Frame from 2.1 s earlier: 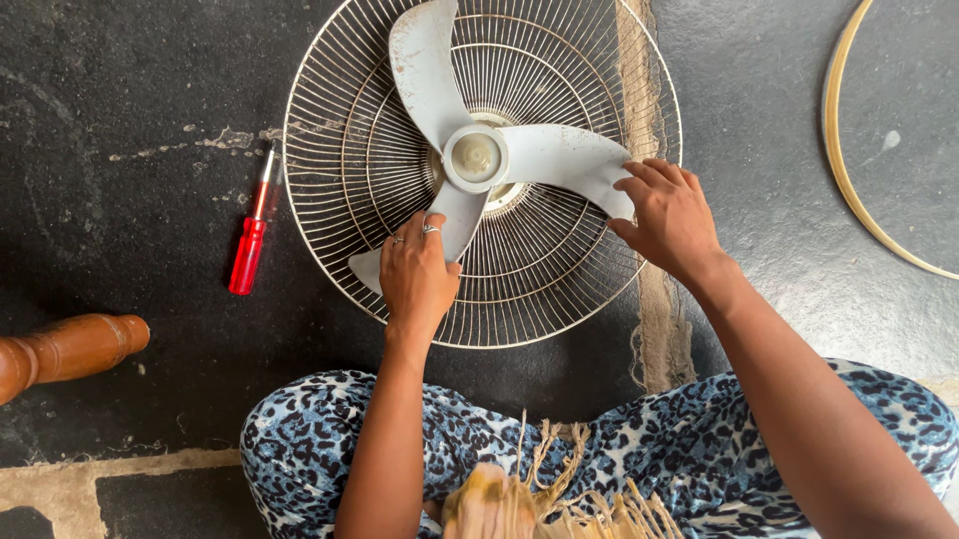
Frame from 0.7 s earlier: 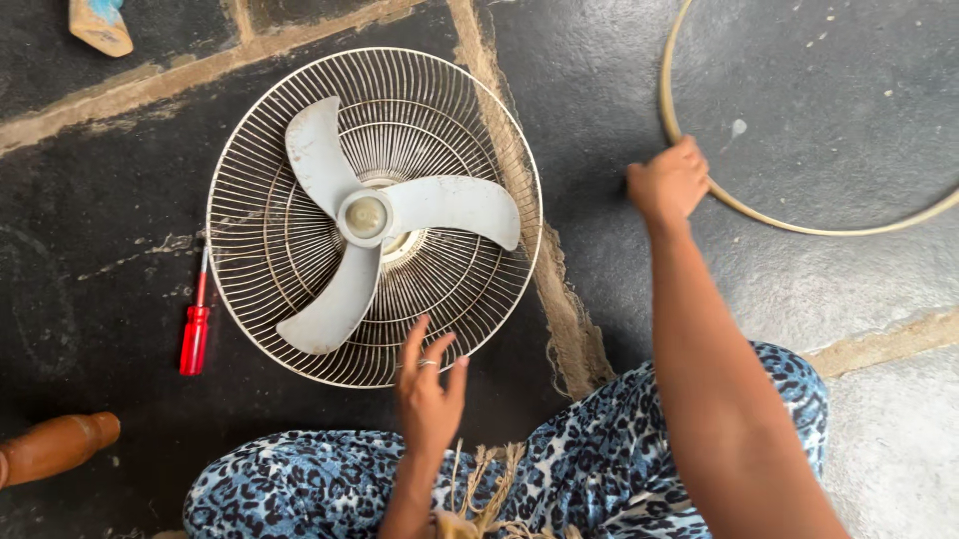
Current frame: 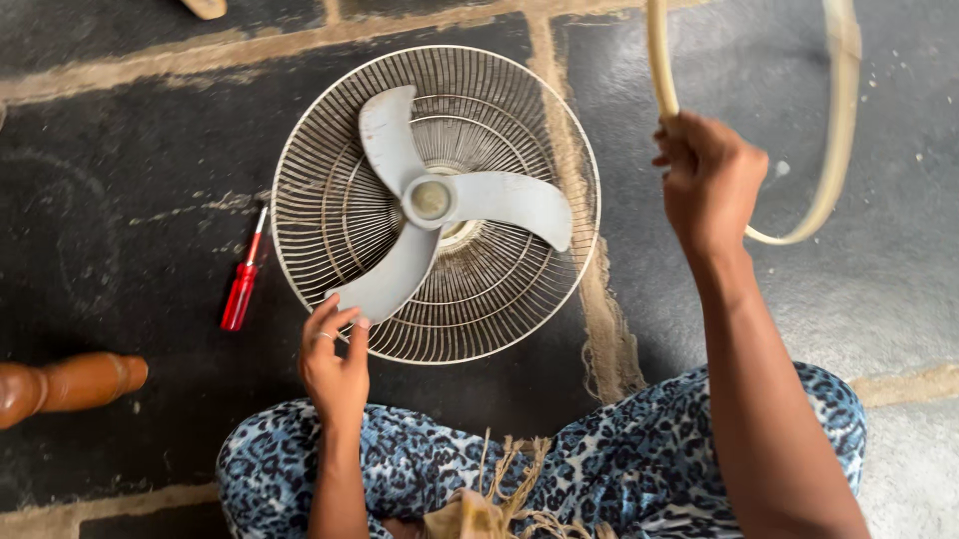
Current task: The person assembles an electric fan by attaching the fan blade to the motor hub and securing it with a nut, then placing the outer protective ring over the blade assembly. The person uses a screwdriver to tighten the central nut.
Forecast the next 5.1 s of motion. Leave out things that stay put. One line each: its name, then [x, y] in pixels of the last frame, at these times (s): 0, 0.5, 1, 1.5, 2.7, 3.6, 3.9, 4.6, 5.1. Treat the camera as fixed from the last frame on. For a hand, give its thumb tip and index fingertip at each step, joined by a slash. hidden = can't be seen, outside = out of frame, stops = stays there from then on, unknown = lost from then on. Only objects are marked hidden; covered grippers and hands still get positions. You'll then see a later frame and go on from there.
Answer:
cream plastic guard ring: [757, 90] [425, 162] [414, 213] [393, 216] [417, 204] stops
left hand: [365, 320]/[356, 310] [242, 322]/[288, 294] [287, 309]/[294, 296] [304, 308]/[293, 297] [318, 314]/[299, 298] [312, 312]/[300, 304] stops
right hand: [676, 139]/[659, 125] [531, 305]/[490, 298] [506, 380]/[478, 369] [534, 280]/[542, 251] [591, 202]/[585, 199] [588, 204]/[588, 195] [587, 208]/[588, 196] stops

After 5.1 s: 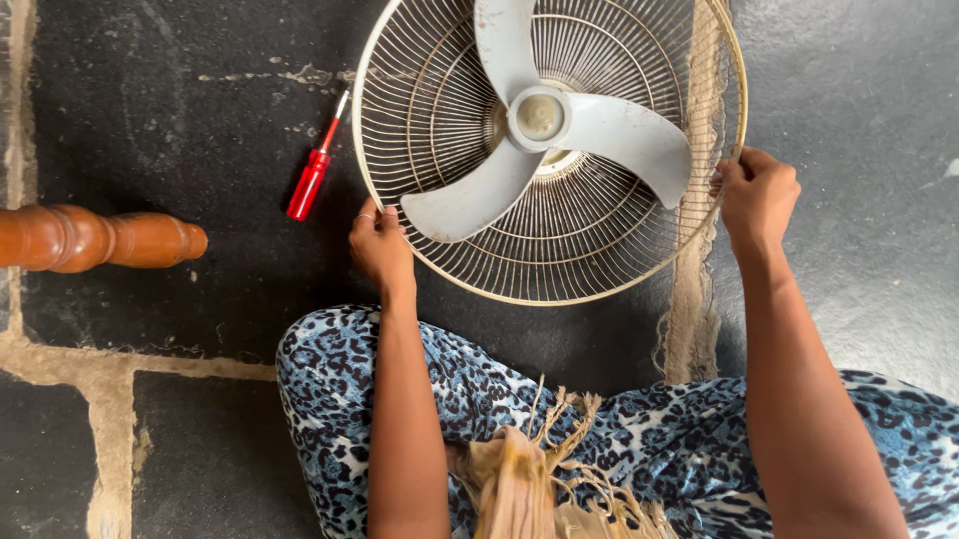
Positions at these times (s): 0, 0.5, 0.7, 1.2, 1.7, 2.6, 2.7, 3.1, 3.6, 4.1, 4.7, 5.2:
grey three-blade fan propeller: [539, 117] [562, 153] [559, 150] [567, 156] [566, 154] [581, 199] [581, 200] [578, 198] [574, 197] [557, 142] [554, 97] [554, 96]
round wire fan guard: [548, 117] [572, 152] [567, 154] [572, 160] [570, 158] [584, 202] [585, 203] [584, 203] [578, 202] [558, 148] [555, 104] [555, 104]
cream plastic guard ring: [548, 114] [572, 149] [568, 149] [572, 157] [570, 155] [584, 202] [585, 203] [584, 203] [578, 202] [558, 148] [555, 100] [555, 99]
left hand: [392, 209]/[381, 196] [406, 220]/[396, 222] [393, 167]/[384, 168] [392, 135]/[388, 131] [395, 137]/[398, 122] [420, 117]/[420, 117] [421, 116]/[421, 115] [421, 106]/[422, 106] [427, 109]/[429, 128] [387, 107]/[396, 122] [371, 118]/[379, 117] [373, 114]/[383, 117]
right hand: [728, 164]/[729, 154] [745, 179]/[756, 176] [726, 150]/[750, 143] [736, 137]/[753, 130] [749, 144]/[754, 118] [712, 148]/[765, 94] [712, 149]/[765, 94] [705, 149]/[762, 91] [704, 147]/[762, 89] [734, 122]/[797, 75] [739, 131]/[733, 131] [740, 124]/[734, 126]

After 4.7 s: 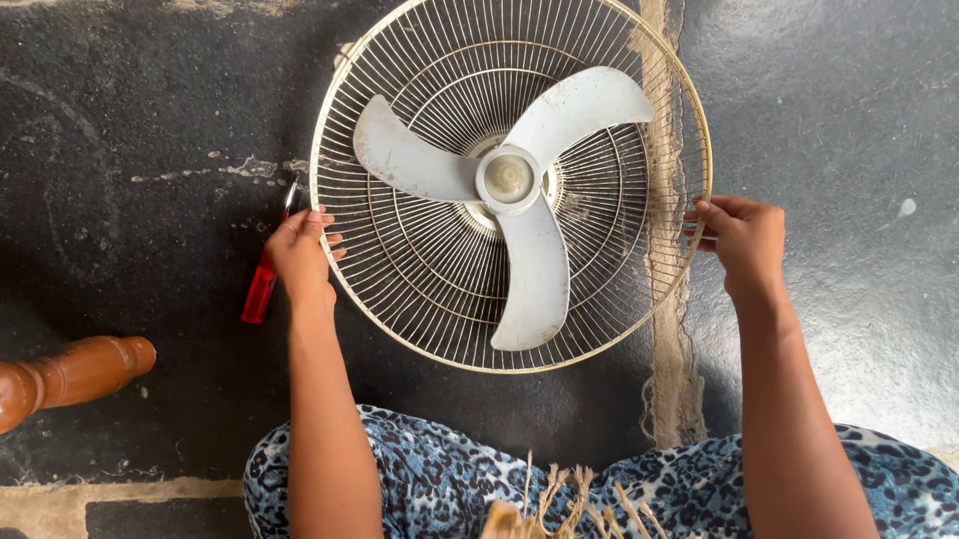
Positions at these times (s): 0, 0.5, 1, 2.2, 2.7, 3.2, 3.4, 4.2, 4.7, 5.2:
grey three-blade fan propeller: [508, 178] [508, 177] [510, 201] [551, 228] stops
round wire fan guard: [511, 180] [511, 179] [517, 202] [559, 224] stops
cream plastic guard ring: [511, 175] [511, 174] [516, 199] [559, 223] stops
left hand: [316, 213]/[326, 209] [319, 209]/[330, 209] [347, 208]/[295, 188] [414, 217]/[345, 177] [385, 204]/[351, 178] [358, 206]/[352, 193] stops
right hand: [702, 202]/[696, 199] [703, 194]/[697, 194] [663, 210]/[741, 171] [679, 214]/[756, 163] [680, 217]/[754, 161] stops

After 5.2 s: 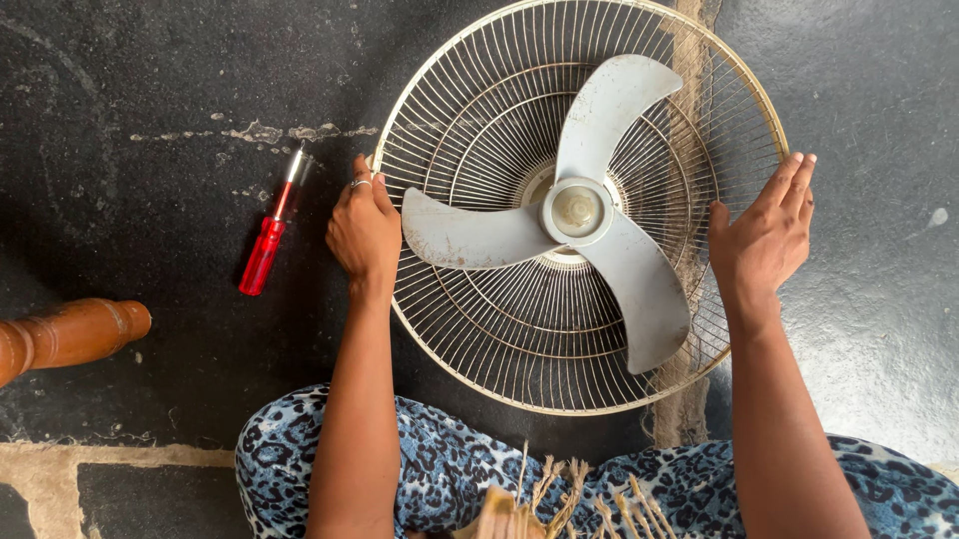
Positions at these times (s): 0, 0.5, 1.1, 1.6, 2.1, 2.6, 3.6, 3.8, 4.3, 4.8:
left hand: [377, 175]/[358, 157] [377, 176]/[357, 159] [401, 184]/[394, 197] [431, 215]/[385, 201] stops
right hand: [719, 211]/[804, 155] [777, 192]/[793, 160] [746, 195]/[759, 198] [662, 230]/[795, 162] [644, 238]/[741, 157] [640, 237]/[736, 164] [630, 238]/[691, 194] [630, 240]/[688, 197] [641, 230]/[679, 226] [637, 235]/[682, 227]

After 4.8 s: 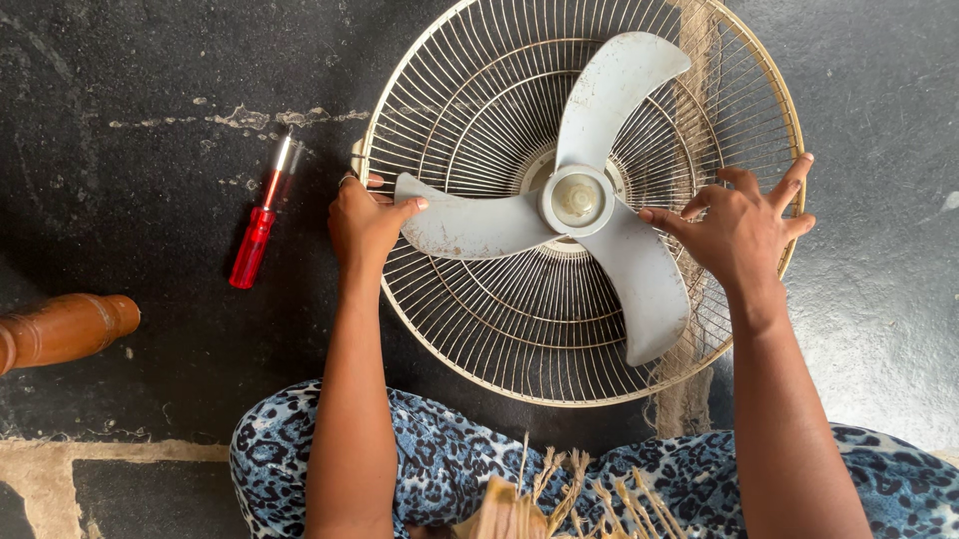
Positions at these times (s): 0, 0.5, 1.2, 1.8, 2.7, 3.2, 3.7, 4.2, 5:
grey three-blade fan propeller: [577, 199] [579, 199] [582, 193] [681, 130] [580, 195] [578, 195] [573, 192] stops
left hand: [424, 203]/[381, 187] [420, 201]/[378, 186] [391, 165]/[375, 192] [390, 162]/[386, 188] [388, 160]/[382, 195] [395, 165]/[377, 198] [398, 166]/[377, 193] [414, 178]/[379, 194] [427, 204]/[386, 195]
right hand: [640, 221]/[688, 212] [656, 201]/[680, 201] [635, 207]/[628, 214] [709, 166]/[697, 182] [624, 208]/[632, 213] [624, 223]/[636, 211] [619, 225]/[623, 217] [612, 235]/[642, 226] [632, 233]/[663, 219]

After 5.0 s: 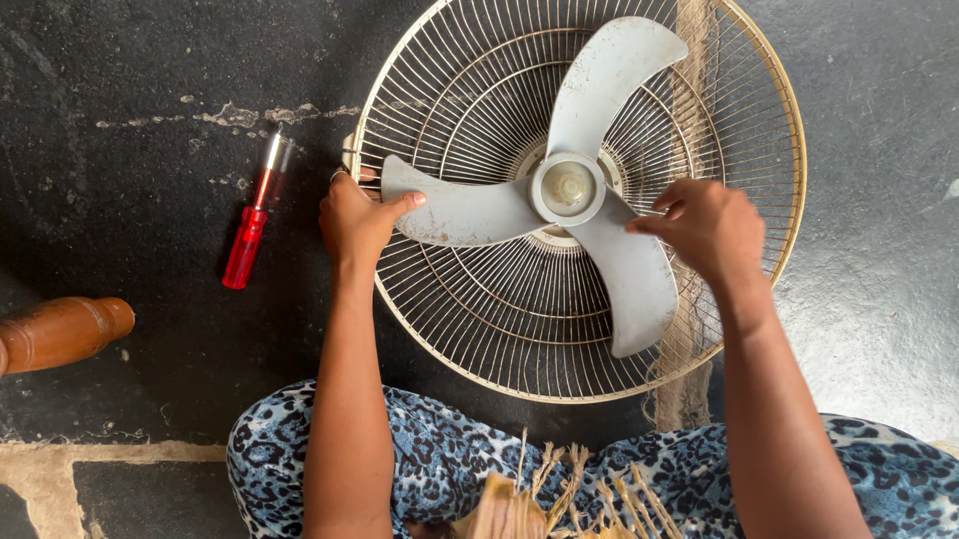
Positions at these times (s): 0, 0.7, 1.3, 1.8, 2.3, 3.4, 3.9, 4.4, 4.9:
round wire fan guard: [578, 181] [576, 181] [576, 180] [579, 144] [569, 144] [577, 179] [578, 181] stops
cream plastic guard ring: [578, 178] [576, 178] [576, 177] [580, 129] [570, 129] [577, 175] [579, 177] stops
left hand: [421, 198]/[379, 190] [422, 198]/[380, 195] [419, 198]/[371, 190] [398, 189]/[332, 170] [393, 189]/[325, 169] [355, 156]/[357, 160] [358, 158]/[366, 168] [361, 156]/[357, 168] [363, 170]/[355, 165]
right hand: [631, 225]/[663, 210] [653, 239]/[763, 127] [648, 241]/[740, 145] [680, 215]/[793, 118] [676, 215]/[796, 118] [810, 181]/[799, 154] [812, 173]/[803, 161] [812, 173]/[803, 169] [832, 173]/[825, 156]

